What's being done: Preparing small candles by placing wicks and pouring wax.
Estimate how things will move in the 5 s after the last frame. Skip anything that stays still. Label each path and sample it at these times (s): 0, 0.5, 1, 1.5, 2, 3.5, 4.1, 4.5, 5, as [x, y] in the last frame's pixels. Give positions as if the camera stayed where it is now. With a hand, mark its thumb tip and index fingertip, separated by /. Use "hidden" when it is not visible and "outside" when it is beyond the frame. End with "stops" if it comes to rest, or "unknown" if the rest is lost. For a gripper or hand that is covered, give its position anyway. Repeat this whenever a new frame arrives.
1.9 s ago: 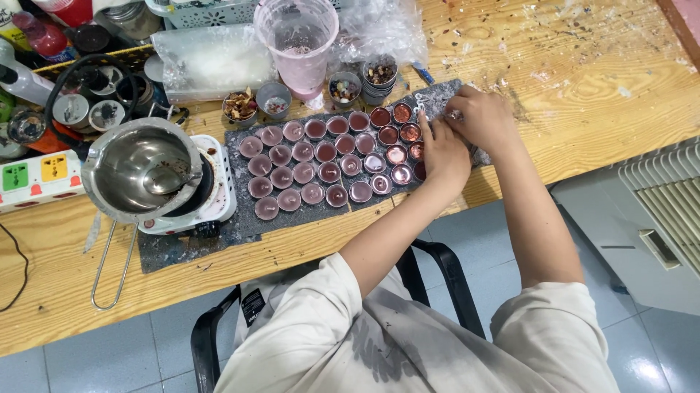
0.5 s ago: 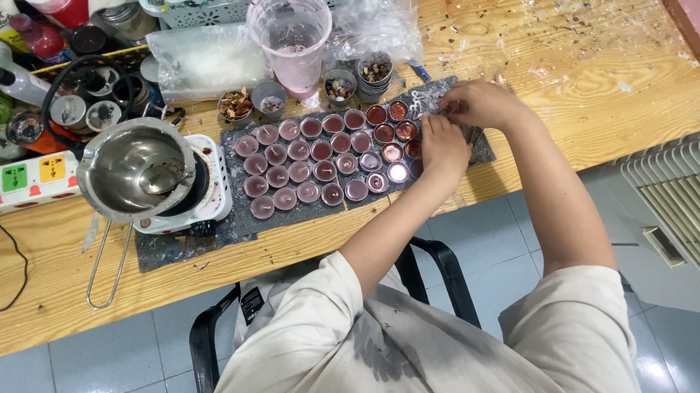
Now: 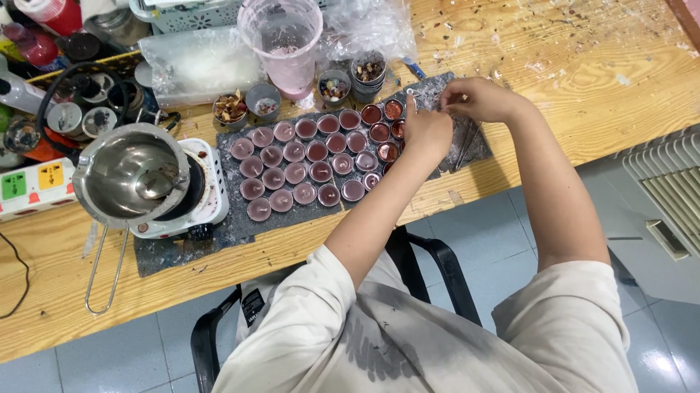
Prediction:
short white candle wick: [446, 104] [457, 93] [419, 170] [344, 199] [377, 197] [324, 208] [329, 202] [340, 187] [312, 167]
left hand: [438, 127]/[434, 129] [436, 117]/[435, 121] [405, 177]/[415, 157] [326, 207]/[323, 198] [239, 127]/[220, 104] [314, 212]/[313, 203] [321, 208]/[318, 198] [322, 208]/[311, 182] [300, 197]/[296, 179]
right hand: [446, 113]/[443, 107] [463, 100]/[460, 98] [427, 173]/[431, 172] [348, 212]/[352, 206] [379, 211]/[381, 206] [324, 218]/[324, 195] [325, 206]/[324, 198] [337, 195]/[332, 185] [314, 168]/[310, 160]

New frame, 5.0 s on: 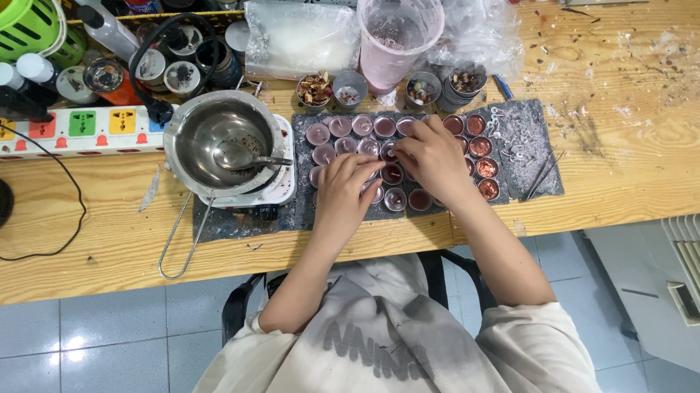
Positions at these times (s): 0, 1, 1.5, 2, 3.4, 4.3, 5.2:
short white candle wick: hidden hidden hidden [506, 98] [407, 190] [413, 195] [422, 152]
left hand: [380, 183]/[381, 165] [422, 172]/[422, 146] [524, 189]/[519, 168] [535, 197]/[522, 172] [403, 191]/[408, 179] [405, 200]/[410, 188] [402, 185]/[395, 157]
right hand: [398, 156]/[398, 148] [543, 114]/[546, 107] [509, 124]/[502, 117] [505, 105]/[509, 105] [413, 196]/[416, 186] [419, 198]/[420, 189] [420, 160]/[426, 150]

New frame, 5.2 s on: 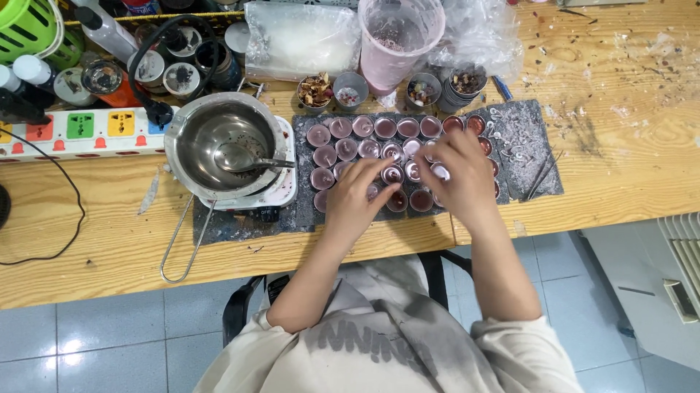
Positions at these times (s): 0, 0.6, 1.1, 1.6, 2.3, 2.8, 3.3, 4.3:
short white candle wick: [419, 154] [386, 124] [383, 125] stops
short white candle wick: hidden hidden hidden hidden [515, 83] [503, 139] [430, 177] [426, 200]
left hand: [398, 187]/[391, 158] [387, 179]/[386, 166] [424, 161]/[423, 140] [487, 140]/[488, 132] [506, 154]/[494, 146] [506, 159]/[504, 119] [416, 184]/[426, 166] [410, 204]/[420, 190]
right hand: [417, 161]/[422, 152] [390, 126]/[393, 119] [517, 104]/[522, 95] [498, 112]/[502, 105] [515, 82]/[523, 80] [497, 144]/[500, 138] [436, 179]/[438, 173] [430, 208]/[437, 202]

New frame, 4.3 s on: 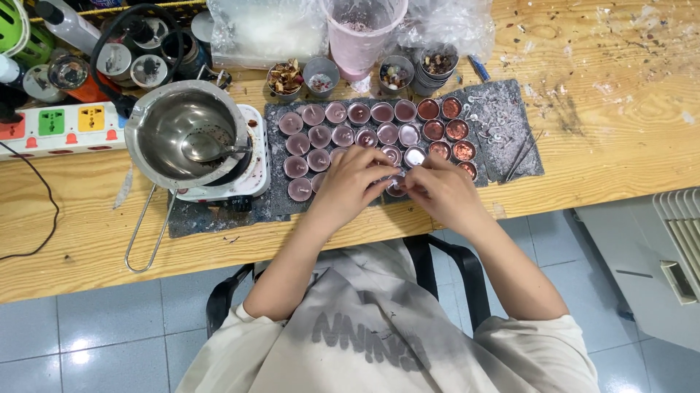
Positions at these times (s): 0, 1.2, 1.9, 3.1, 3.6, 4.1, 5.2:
short white candle wick: hidden hidden [518, 109] [456, 137] [400, 137] [389, 131] [390, 139]
left hand: [386, 187]/[396, 172] [481, 127]/[485, 119] [488, 116]/[482, 122] [453, 144]/[456, 129] [394, 156]/[393, 138] [373, 144]/[376, 124] [526, 188]/[514, 157]
right hand: [408, 190]/[414, 183] [513, 123]/[509, 116] [523, 112]/[527, 109] [467, 143]/[475, 134] [408, 147]/[407, 134] [397, 135]/[397, 129] [507, 102]/[505, 96]

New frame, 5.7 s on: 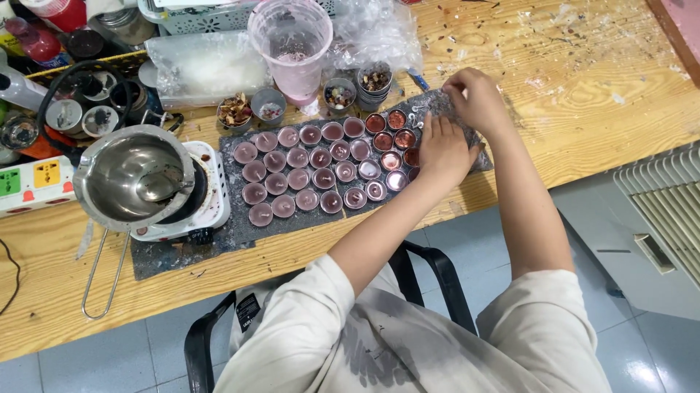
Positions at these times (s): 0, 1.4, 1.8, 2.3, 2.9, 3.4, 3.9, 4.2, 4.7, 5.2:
short white candle wick: hidden [335, 193] [339, 194] [340, 195] [345, 191] [341, 188] [338, 186] [338, 184] [345, 183] [341, 135]
left hand: [478, 147]/[447, 120] [324, 199]/[320, 191] [322, 202]/[317, 192] [324, 207]/[320, 197] [327, 197]/[322, 186] [335, 193]/[333, 178] [333, 191]/[330, 172] [336, 194]/[334, 171] [336, 190]/[334, 176] [317, 178]/[307, 159]
right hand: [447, 89]/[449, 87] [336, 202]/[344, 195] [342, 199]/[342, 193] [348, 199]/[341, 190] [354, 194]/[336, 190] [343, 200]/[343, 190] [337, 195]/[337, 182] [336, 190]/[337, 181] [345, 189]/[344, 177] [339, 140]/[340, 134]

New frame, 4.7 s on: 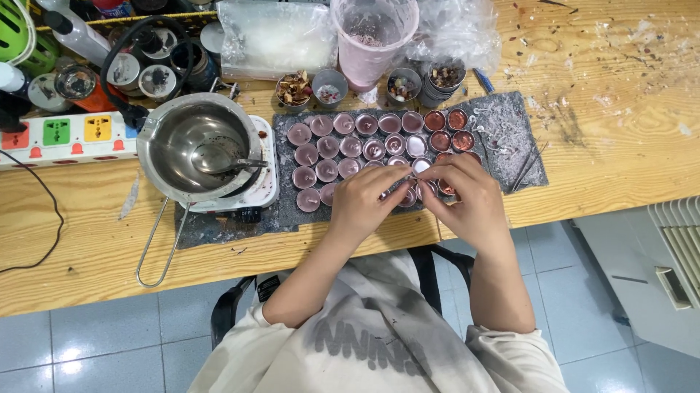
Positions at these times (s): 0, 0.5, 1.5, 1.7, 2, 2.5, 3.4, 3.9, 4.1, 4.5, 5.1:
short white candle wick: [415, 178] [416, 128] [390, 121] stops
short white candle wick: hidden hidden hidden hidden hidden hidden [533, 117] [472, 165] [462, 170] [448, 171] [438, 165]
left hand: [409, 185]/[409, 170] [384, 169]/[377, 148] [381, 166]/[380, 148] [436, 177]/[437, 159] [521, 202]/[509, 165] [526, 175]/[505, 133] [530, 157]/[511, 116] [460, 175]/[469, 154] [449, 180]/[459, 162] [435, 180]/[446, 165] [431, 174]/[434, 159]
right hand: [422, 186]/[425, 174] [418, 133]/[421, 126] [436, 112]/[440, 105] [534, 92]/[538, 90] [518, 119]/[515, 107] [514, 129]/[517, 121] [536, 116]/[537, 113] [479, 173]/[484, 163] [468, 177]/[477, 166] [457, 178]/[463, 167] [446, 172]/[451, 160]

